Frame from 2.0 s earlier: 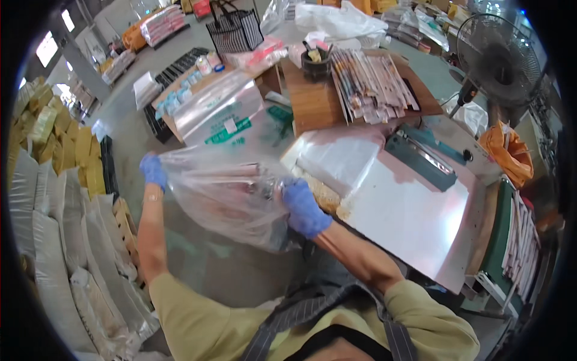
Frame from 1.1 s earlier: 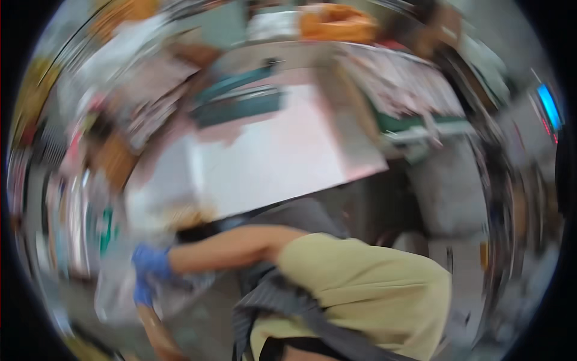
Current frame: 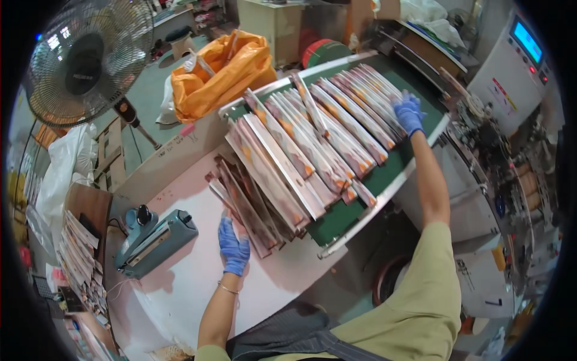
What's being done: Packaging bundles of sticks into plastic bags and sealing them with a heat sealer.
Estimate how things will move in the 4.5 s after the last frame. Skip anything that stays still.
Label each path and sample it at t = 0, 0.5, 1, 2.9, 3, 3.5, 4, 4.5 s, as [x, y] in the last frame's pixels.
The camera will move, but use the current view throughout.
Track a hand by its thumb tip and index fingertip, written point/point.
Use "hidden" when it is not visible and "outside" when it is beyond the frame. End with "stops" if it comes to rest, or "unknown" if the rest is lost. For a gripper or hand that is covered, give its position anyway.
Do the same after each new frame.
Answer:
bundle of paper-wrapped sticks: [307, 149] [260, 189] [227, 237] [155, 348] [151, 360] outside outside outside
left hand: [243, 227]/[229, 213] [210, 189]/[217, 184] [206, 222]/[198, 212] [172, 314]/[177, 266] [145, 318]/[175, 264] [201, 345]/[199, 318] [225, 264]/[210, 260] [252, 355]/[240, 335]
right hand: [390, 101]/[402, 94] [252, 141]/[271, 121] [253, 182]/[264, 168] [219, 331]/[188, 303] outside/[164, 301] [186, 335]/[164, 304] [251, 303]/[243, 300] [198, 326]/[196, 328]

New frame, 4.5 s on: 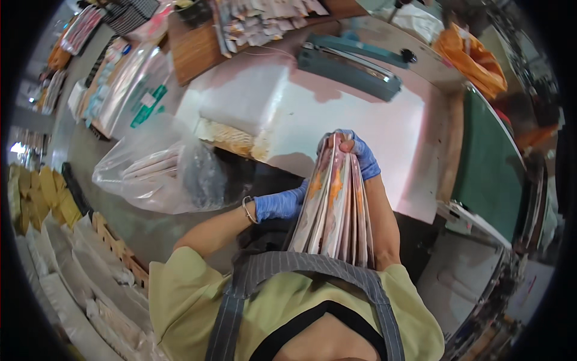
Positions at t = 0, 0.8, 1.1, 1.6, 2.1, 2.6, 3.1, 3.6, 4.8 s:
bundle of paper-wrapped sticks: [334, 199] [319, 196] [314, 196] [313, 196] [310, 194] [309, 195] [311, 194] [329, 205] [383, 111]
small clear plastic bag: hidden [241, 95] [244, 99] [251, 96] [257, 104] [255, 94] [261, 101] [290, 125] [383, 122]
left hand: [313, 212]/[326, 189] [285, 115]/[282, 117] [258, 108]/[255, 114] [255, 108]/[254, 110] [272, 112]/[265, 111] [277, 122]/[273, 116] [255, 121]/[252, 116] [317, 148]/[335, 129] [345, 65]/[357, 55]
right hand: [348, 148]/[337, 146] [316, 140]/[310, 144] [306, 136]/[301, 144] [302, 131]/[300, 144] [292, 130]/[290, 140] [290, 132]/[287, 137] [303, 133]/[300, 142] [337, 134]/[329, 129] [435, 146]/[436, 137]

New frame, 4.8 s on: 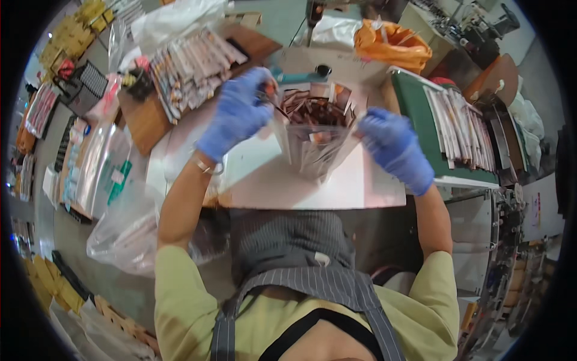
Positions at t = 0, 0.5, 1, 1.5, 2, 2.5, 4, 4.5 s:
bundle of paper-wrapped sticks: [316, 126] [324, 123] [335, 162] [294, 145] [294, 148] [264, 165] [269, 160] [269, 160]
small clear plastic bag: [316, 135] [325, 122] [336, 155] [294, 141] [293, 142] [264, 158] [268, 155] [268, 155]
teal heat sealer: [290, 81] [290, 81] [282, 90] [288, 94] [291, 89] stops
bundle of paper-wrapped sticks: [458, 128] [458, 128] [458, 128] [458, 128] [458, 128] [458, 128] [388, 114] [381, 112]
small clear plastic bag: hidden hidden hidden hidden [207, 147] [220, 146] [271, 127] [271, 127]
left hand: [268, 101]/[275, 89] [302, 82]/[304, 86] [334, 141]/[331, 132] [288, 124]/[284, 122] [202, 161]/[202, 157] [213, 137]/[210, 132] [349, 97]/[340, 102] [357, 126]/[349, 110]
right hand: [366, 137]/[365, 129] [356, 99]/[365, 90] [324, 58]/[327, 56] [327, 73]/[327, 73] [302, 119]/[305, 106] [255, 137]/[257, 133] [376, 92]/[388, 93] [364, 120]/[353, 122]

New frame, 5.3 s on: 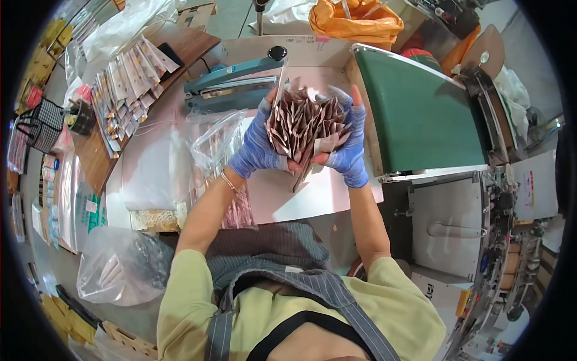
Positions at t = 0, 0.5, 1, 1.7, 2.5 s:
bundle of paper-wrapped sticks: [307, 125] [291, 182] [257, 251] [275, 253] [271, 232]
small clear plastic bag: [215, 140] [215, 140] [204, 141] [257, 193] [274, 215]
left hand: [301, 172]/[281, 86] [304, 173]/[310, 136] [191, 159]/[184, 152] [257, 216]/[268, 208] [272, 195]/[271, 186]
right hand: [317, 167]/[350, 86] [302, 153]/[315, 108] [245, 186]/[233, 186] [289, 208]/[277, 202] [280, 280]/[275, 269]

